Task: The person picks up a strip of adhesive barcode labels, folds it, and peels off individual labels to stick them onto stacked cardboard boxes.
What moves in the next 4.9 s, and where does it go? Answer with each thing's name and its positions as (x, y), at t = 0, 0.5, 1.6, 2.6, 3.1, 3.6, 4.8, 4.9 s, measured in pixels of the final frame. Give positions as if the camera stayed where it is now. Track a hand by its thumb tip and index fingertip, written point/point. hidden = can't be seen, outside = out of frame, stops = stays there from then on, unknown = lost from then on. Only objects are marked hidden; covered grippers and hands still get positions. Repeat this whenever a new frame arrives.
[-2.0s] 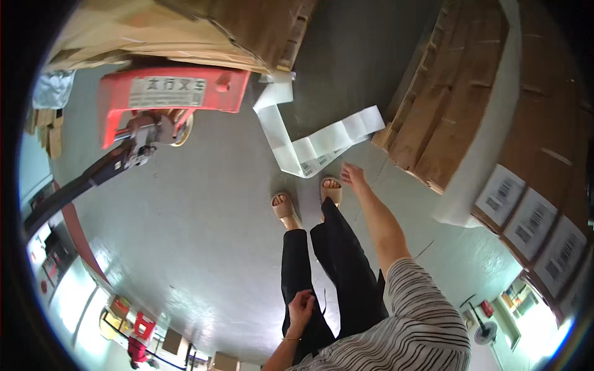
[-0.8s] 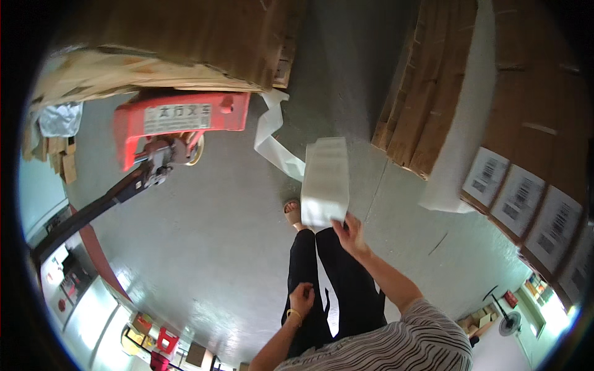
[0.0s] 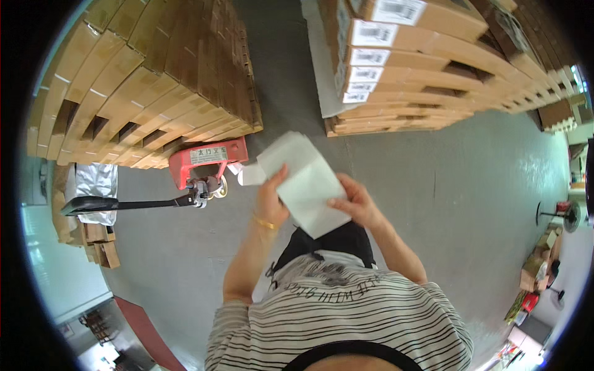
long white strip of barcode labels: (304, 184) (390, 194) (459, 220) (435, 132) (382, 220) (377, 270) (410, 256) (411, 252)
left hand: (278, 165)/(289, 158) (349, 145)/(355, 134) (468, 265)/(472, 240) unknown
right hand: (329, 203)/(324, 186) (456, 252)/(448, 241) (508, 223)/(505, 215) (489, 218)/(460, 193) (455, 266)/(451, 258) (502, 263)/(498, 250) (502, 294)/(498, 287) (501, 295)/(497, 288)

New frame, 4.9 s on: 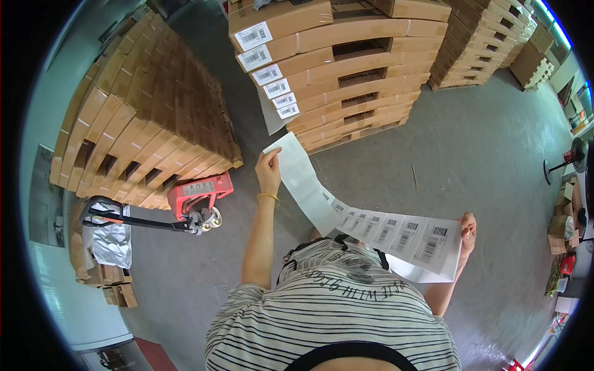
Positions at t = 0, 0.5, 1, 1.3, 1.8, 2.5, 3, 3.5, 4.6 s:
long white strip of barcode labels: (353, 221) (367, 215) (388, 180) (409, 181) (432, 174) (434, 101) (435, 79) (444, 80) (444, 83)
left hand: (275, 155)/(280, 148) (285, 159)/(286, 152) (331, 164)/(334, 153) (388, 186)/(383, 158) (418, 162)/(423, 148) (426, 98)/(432, 90) (426, 77)/(429, 71) (436, 78)/(436, 69) (440, 81)/(438, 73)
right hand: (468, 233)/(462, 228) (456, 212)/(451, 209) (447, 157)/(442, 154) (444, 158)/(438, 154) (453, 179)/(451, 153) (447, 101)/(447, 94) (448, 76)/(446, 72) (454, 79)/(447, 69) (460, 76)/(455, 71)

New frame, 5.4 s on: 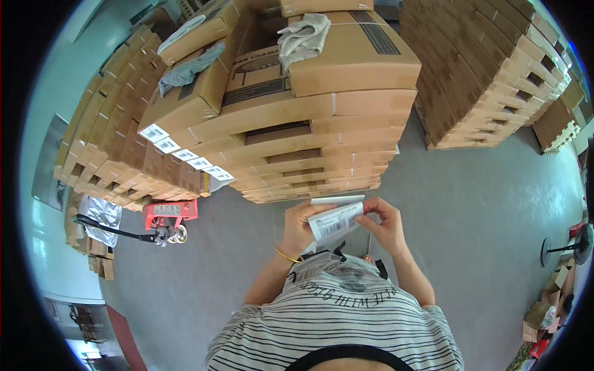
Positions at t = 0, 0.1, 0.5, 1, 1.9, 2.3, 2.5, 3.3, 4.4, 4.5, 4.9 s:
long white strip of barcode labels: (335, 221) (338, 226) (342, 230) (343, 222) (360, 210) (370, 227) (376, 230) (395, 227) (323, 202) (321, 196) (355, 167)
white barcode label: hidden hidden hidden hidden hidden hidden hidden (392, 221) (442, 190) (430, 166) (412, 123)
left hand: (333, 221)/(333, 205) (334, 223)/(334, 207) (337, 224)/(340, 212) (337, 216)/(341, 205) (354, 203)/(357, 192) (364, 224)/(365, 213) (364, 228)/(365, 218) (378, 221)/(380, 214) (295, 189)/(295, 179) (301, 183)/(301, 173) (343, 161)/(352, 155)
right hand: (358, 218)/(360, 210) (361, 220)/(363, 214) (365, 225)/(370, 206) (361, 227)/(361, 209) (388, 213)/(393, 186) (386, 221)/(387, 212) (393, 219)/(395, 214) (414, 214)/(419, 199) (450, 168)/(457, 163) (449, 156)/(455, 152) (430, 122)/(437, 116)

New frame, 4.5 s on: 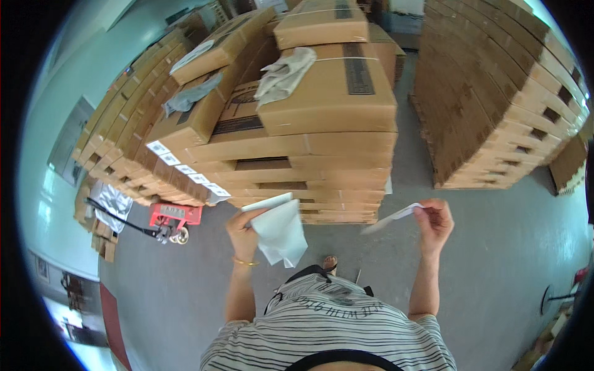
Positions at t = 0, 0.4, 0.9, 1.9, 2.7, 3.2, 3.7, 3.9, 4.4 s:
long white strip of barcode labels: (278, 230) (311, 209) (363, 183) (368, 172) (365, 174) (347, 165) (362, 190) (372, 177) (414, 170)
white barcode label: (392, 218) (382, 167) (372, 130) (370, 124) (373, 119) stops
white barcode label: hidden hidden hidden hidden hidden hidden hidden (378, 180) (417, 168)
left hand: (262, 215)/(263, 206) (302, 201)/(308, 197) (354, 174)/(366, 173) (357, 163)/(370, 163) (355, 169)/(365, 164) (339, 166)/(339, 161) (356, 184)/(361, 172) (367, 180)/(373, 166) (407, 171)/(407, 163)
right hand: (417, 210)/(424, 207) (404, 169)/(413, 163) (391, 133)/(398, 125) (388, 128)/(395, 120) (392, 122)/(408, 118) (369, 164)/(373, 150) (396, 200)/(400, 174) (390, 191)/(401, 173) (425, 172)/(427, 165)

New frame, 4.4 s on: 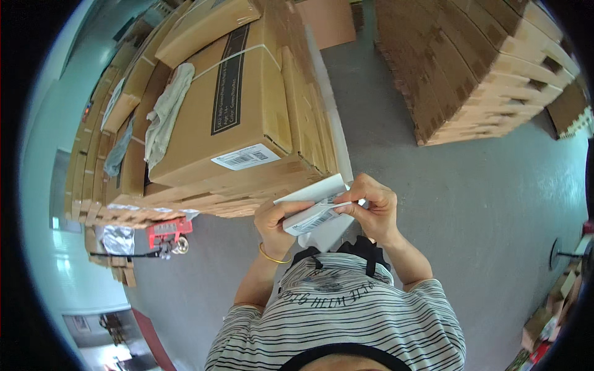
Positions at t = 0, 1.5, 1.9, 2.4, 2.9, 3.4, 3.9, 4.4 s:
long white strip of barcode labels: (317, 211) (344, 156) (339, 156) (337, 157) (341, 187) (323, 207) (290, 244) (263, 257)
white barcode label: (314, 217) (283, 114) (281, 114) (277, 114) (275, 113) (275, 113) (275, 113) hidden
left hand: (311, 211)/(307, 202) (328, 163)/(332, 154) (322, 162)/(327, 154) (318, 163)/(327, 154) (332, 200)/(336, 192) (310, 219)/(312, 213) (275, 252)/(272, 249) (249, 266)/(245, 262)
right hand: (334, 212)/(338, 201) (281, 110)/(269, 93) (278, 108)/(267, 92) (276, 115)/(265, 93) (285, 66)/(256, 94) (307, 59)/(279, 86) (256, 185)/(241, 155) (243, 206)/(232, 187)

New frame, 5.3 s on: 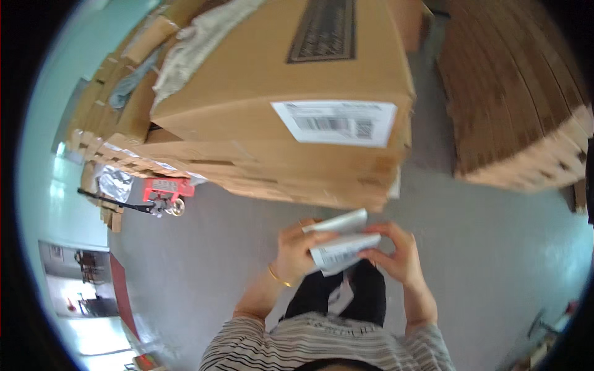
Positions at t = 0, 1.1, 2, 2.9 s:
long white strip of barcode labels: (342, 245) (340, 217) (357, 218) (361, 212)
white barcode label: (344, 252) (439, 237) (361, 151) (364, 148)
left hand: (336, 244)/(335, 232) (327, 205)/(331, 207) (354, 177)/(365, 191) (363, 170)/(371, 180)
right hand: (360, 255)/(368, 229) (437, 224)/(448, 217) (387, 144)/(403, 136) (376, 149)/(406, 143)

